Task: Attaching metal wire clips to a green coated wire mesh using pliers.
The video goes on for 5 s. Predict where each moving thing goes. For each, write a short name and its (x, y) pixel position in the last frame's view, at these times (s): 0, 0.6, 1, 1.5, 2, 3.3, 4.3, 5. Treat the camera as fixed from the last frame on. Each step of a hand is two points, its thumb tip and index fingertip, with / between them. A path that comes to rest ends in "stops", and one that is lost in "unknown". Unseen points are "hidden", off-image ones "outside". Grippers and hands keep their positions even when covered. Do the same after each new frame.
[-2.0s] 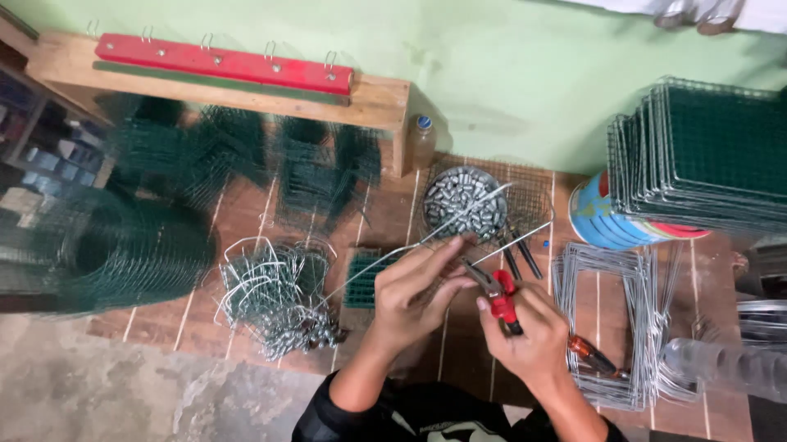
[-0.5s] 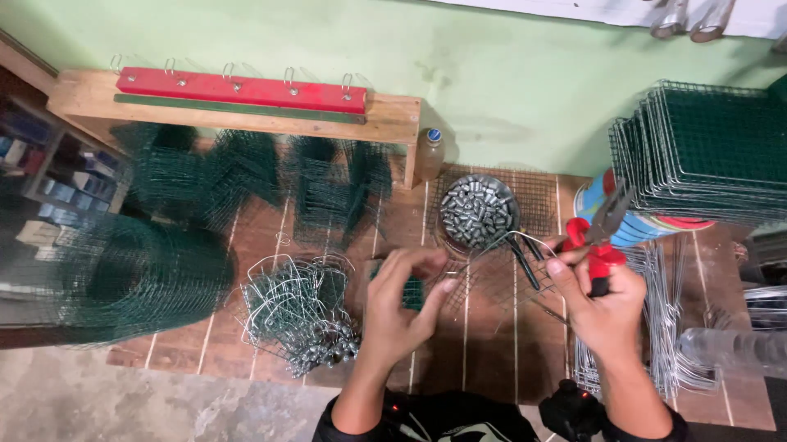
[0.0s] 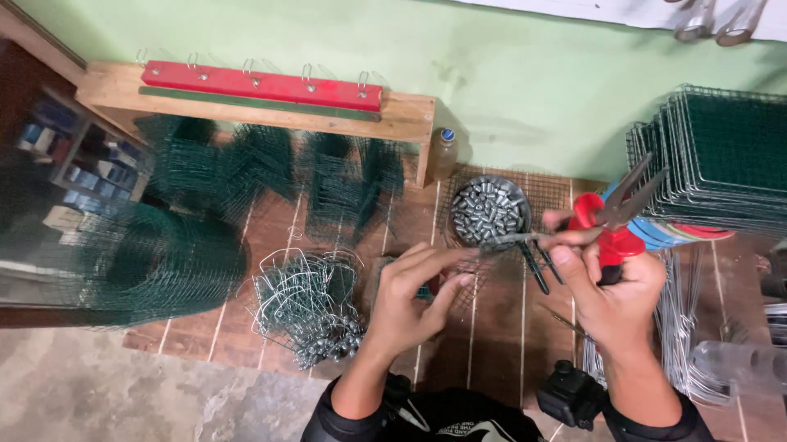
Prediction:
red-handled needle-nose pliers: (607, 223) (534, 259) (533, 268) (543, 294) (555, 278) (517, 282) (520, 285) (514, 295)
bent wire frame with green mesh piece: (492, 248) (425, 229) (437, 224) (452, 236) (451, 251) (424, 245) (426, 248) (454, 275)
left hand: (468, 278)/(470, 249) (456, 260)/(434, 257) (440, 259)/(445, 261) (457, 271)/(434, 250) (471, 281)/(473, 250) (456, 264)/(432, 225) (452, 269)/(429, 234) (454, 277)/(455, 255)
right hand: (560, 245)/(590, 278) (499, 288)/(528, 295) (513, 278)/(533, 267) (545, 293)/(560, 299) (557, 284)/(562, 276) (507, 306)/(521, 295) (514, 309)/(526, 294) (510, 316)/(526, 313)

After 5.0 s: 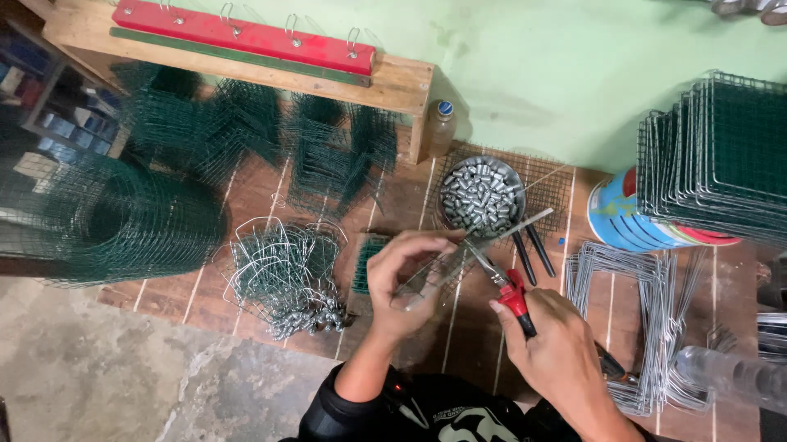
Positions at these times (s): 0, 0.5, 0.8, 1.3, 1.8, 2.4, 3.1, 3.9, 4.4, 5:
red-handled needle-nose pliers: (504, 286) (506, 290) (504, 290) (503, 290) (502, 289) (506, 296) (517, 276) (519, 278) (516, 287) (511, 287)
bent wire frame with green mesh piece: (440, 262) (435, 259) (436, 257) (411, 235) (413, 242) (443, 274) (424, 254) (426, 242) (422, 243) (422, 254)
left hand: (441, 263)/(443, 241) (445, 257)/(440, 243) (444, 256)/(443, 238) (438, 248)/(433, 233) (439, 251)/(433, 240) (447, 272)/(446, 254) (453, 273)/(450, 262) (455, 278)/(456, 257) (455, 279)/(454, 258) (453, 277)/(445, 255)
right hand: (498, 307)/(515, 305) (499, 311)/(506, 304) (498, 311)/(506, 305) (497, 312)/(511, 310) (495, 311)/(515, 312) (502, 318)/(511, 309) (505, 297)/(523, 282) (511, 289)/(534, 282) (500, 297)/(530, 293) (497, 301)/(513, 294)

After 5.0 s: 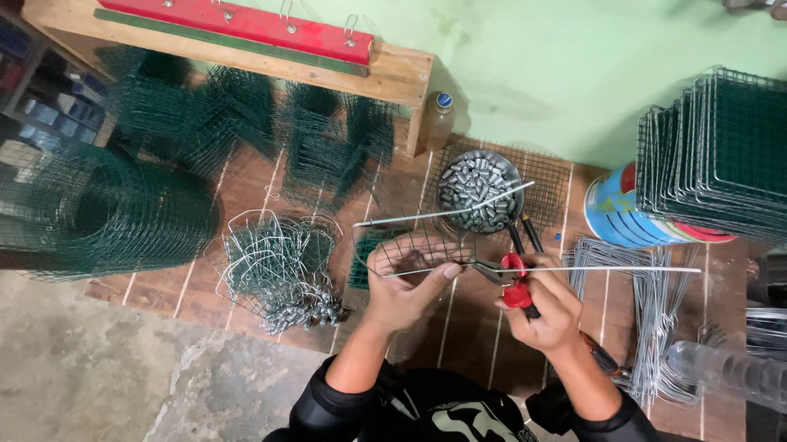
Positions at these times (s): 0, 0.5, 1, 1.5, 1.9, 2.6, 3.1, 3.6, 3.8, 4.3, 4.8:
red-handled needle-nose pliers: (509, 279) (506, 280) (506, 282) (504, 284) (512, 276) (518, 263) (521, 262) (541, 244) (550, 246) (557, 238) (555, 236)
bent wire frame with green mesh piece: (421, 244) (418, 256) (419, 263) (418, 261) (423, 239) (399, 203) (436, 198) (486, 206) (499, 208) (514, 214) (516, 215)
left hand: (452, 268)/(444, 246) (449, 261)/(444, 249) (453, 263)/(443, 255) (452, 259)/(442, 251) (429, 253)/(432, 235) (403, 232)/(357, 201) (430, 239)/(426, 191) (488, 252)/(487, 214) (491, 249)/(499, 220) (504, 250)/(510, 230) (505, 255)/(509, 227)
right hand: (495, 292)/(511, 285) (491, 296)/(507, 287) (492, 297)/(509, 291) (494, 297)/(508, 296) (503, 291)/(512, 287) (507, 283)/(515, 274) (506, 279)/(503, 276) (498, 273)/(524, 287) (502, 264)/(515, 268) (509, 266)/(536, 280) (509, 271)/(540, 280)

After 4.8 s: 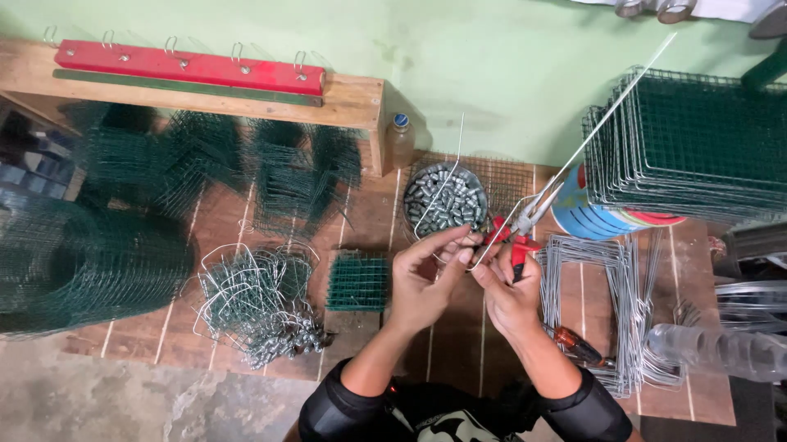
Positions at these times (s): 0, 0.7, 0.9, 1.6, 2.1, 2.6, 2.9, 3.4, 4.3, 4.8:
red-handled needle-nose pliers: (514, 232) (578, 198) (592, 198) (588, 191) (531, 217) (524, 212) (522, 212) (517, 216) (496, 270) (502, 271)
bent wire frame with green mesh piece: (473, 216) (479, 218) (486, 222) (484, 218) (454, 206) (478, 214) (486, 217) (488, 214) (432, 194) (435, 196)
left hand: (466, 256)/(466, 228) (477, 262)/(477, 230) (482, 266)/(485, 235) (478, 261)/(482, 230) (470, 256)/(460, 213) (483, 266)/(476, 222) (485, 273)/(483, 231) (473, 265)/(481, 228) (443, 248)/(431, 204) (445, 251)/(435, 209)
right hand: (476, 270)/(506, 276) (528, 219)/(549, 241) (540, 215)/(558, 231) (539, 210)/(555, 227) (489, 252)/(518, 262) (498, 263)/(522, 259) (501, 271)/(511, 240) (489, 255)/(494, 231) (499, 291)/(498, 293) (503, 296)/(506, 285)

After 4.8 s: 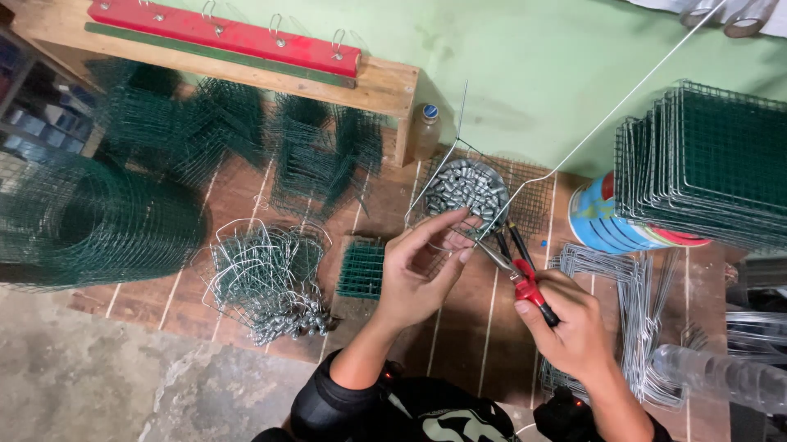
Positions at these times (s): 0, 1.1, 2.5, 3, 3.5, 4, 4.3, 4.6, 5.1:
red-handled needle-nose pliers: (520, 279) (519, 287) (516, 294) (521, 294) stops
bent wire frame with green mesh piece: (465, 196) (467, 205) (476, 221) (483, 231) (503, 256) (502, 252) (501, 252) (499, 254) (502, 261)
left hand: (468, 253)/(464, 209) (464, 254)/(466, 214) (461, 255)/(473, 228) (468, 290)/(473, 237) (478, 315)/(493, 256) (480, 308)/(490, 258) (479, 301)/(487, 263) (479, 296)/(488, 265) (475, 294)/(486, 269)
right hand: (519, 304)/(523, 293) (522, 310)/(524, 300) (517, 315)/(523, 310) (510, 315)/(523, 299) (511, 334)/(525, 297) (508, 324)/(525, 292) (507, 324)/(523, 294) (506, 323)/(524, 299) (505, 316)/(525, 289)

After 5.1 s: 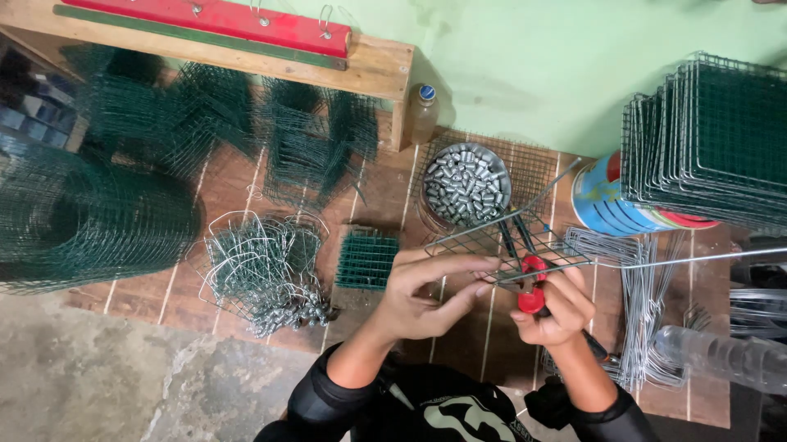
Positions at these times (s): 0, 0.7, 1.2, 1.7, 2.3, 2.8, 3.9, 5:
red-handled needle-nose pliers: (530, 285) (532, 287) (532, 282) (530, 287) (517, 283) (553, 255) (472, 289) (466, 292)
bent wire frame with green mesh piece: (508, 250) (512, 257) (512, 255) (511, 252) (487, 226) (453, 197) (461, 199) (408, 185)
left hand: (479, 285)/(491, 260) (483, 288)/(495, 268) (482, 286)/(494, 268) (482, 284)/(494, 266) (477, 275)/(484, 232) (456, 250)/(448, 207) (455, 250)/(452, 217) (430, 230)/(408, 194)
right hand: (510, 306)/(530, 276) (514, 306)/(525, 271) (511, 305)/(528, 270) (513, 305)/(530, 277) (497, 303)/(516, 288) (544, 274)/(526, 273) (469, 302)/(476, 289) (475, 316)/(472, 298)

